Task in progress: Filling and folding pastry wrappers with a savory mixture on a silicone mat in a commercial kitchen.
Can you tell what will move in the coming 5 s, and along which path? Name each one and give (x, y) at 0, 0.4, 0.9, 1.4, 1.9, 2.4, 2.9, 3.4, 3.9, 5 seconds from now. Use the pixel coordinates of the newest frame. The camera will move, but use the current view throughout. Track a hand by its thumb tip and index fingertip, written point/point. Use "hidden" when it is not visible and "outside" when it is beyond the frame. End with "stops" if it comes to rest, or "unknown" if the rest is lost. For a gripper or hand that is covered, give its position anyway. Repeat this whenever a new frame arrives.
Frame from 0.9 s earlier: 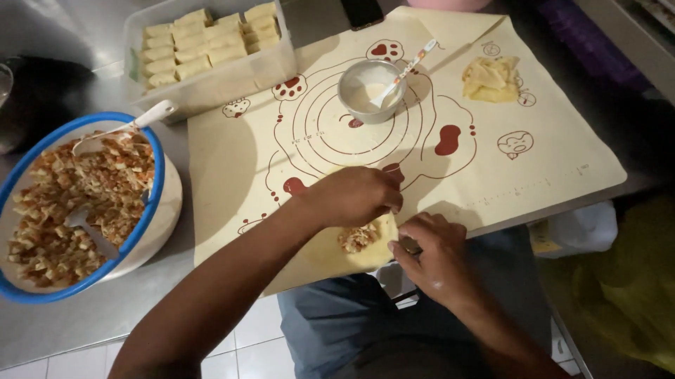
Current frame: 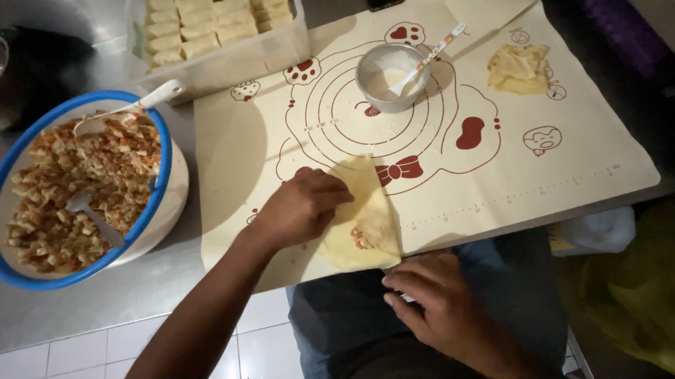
thin yellow pastry wrapper with filling: (362, 219) (351, 216) (346, 209) (356, 208) (366, 221) (375, 225) (372, 216) stops
left hand: (331, 205)/(351, 196) (305, 244)/(306, 241) (310, 250)/(318, 232) (333, 221)/(338, 217) (364, 203)/(360, 206) (387, 204)/(376, 212) (354, 84)/(372, 69) (278, 118)/(279, 104) (301, 150)/(307, 139) (324, 182)/(328, 183)
right hand: (385, 295)/(385, 283) (349, 275)/(344, 272) (364, 259)/(349, 266) (377, 270)/(367, 251) (383, 276)/(373, 259) (398, 274)/(390, 257) (433, 241)/(427, 228) (374, 207)/(379, 200) (376, 201)/(380, 203) (403, 166)/(374, 156)

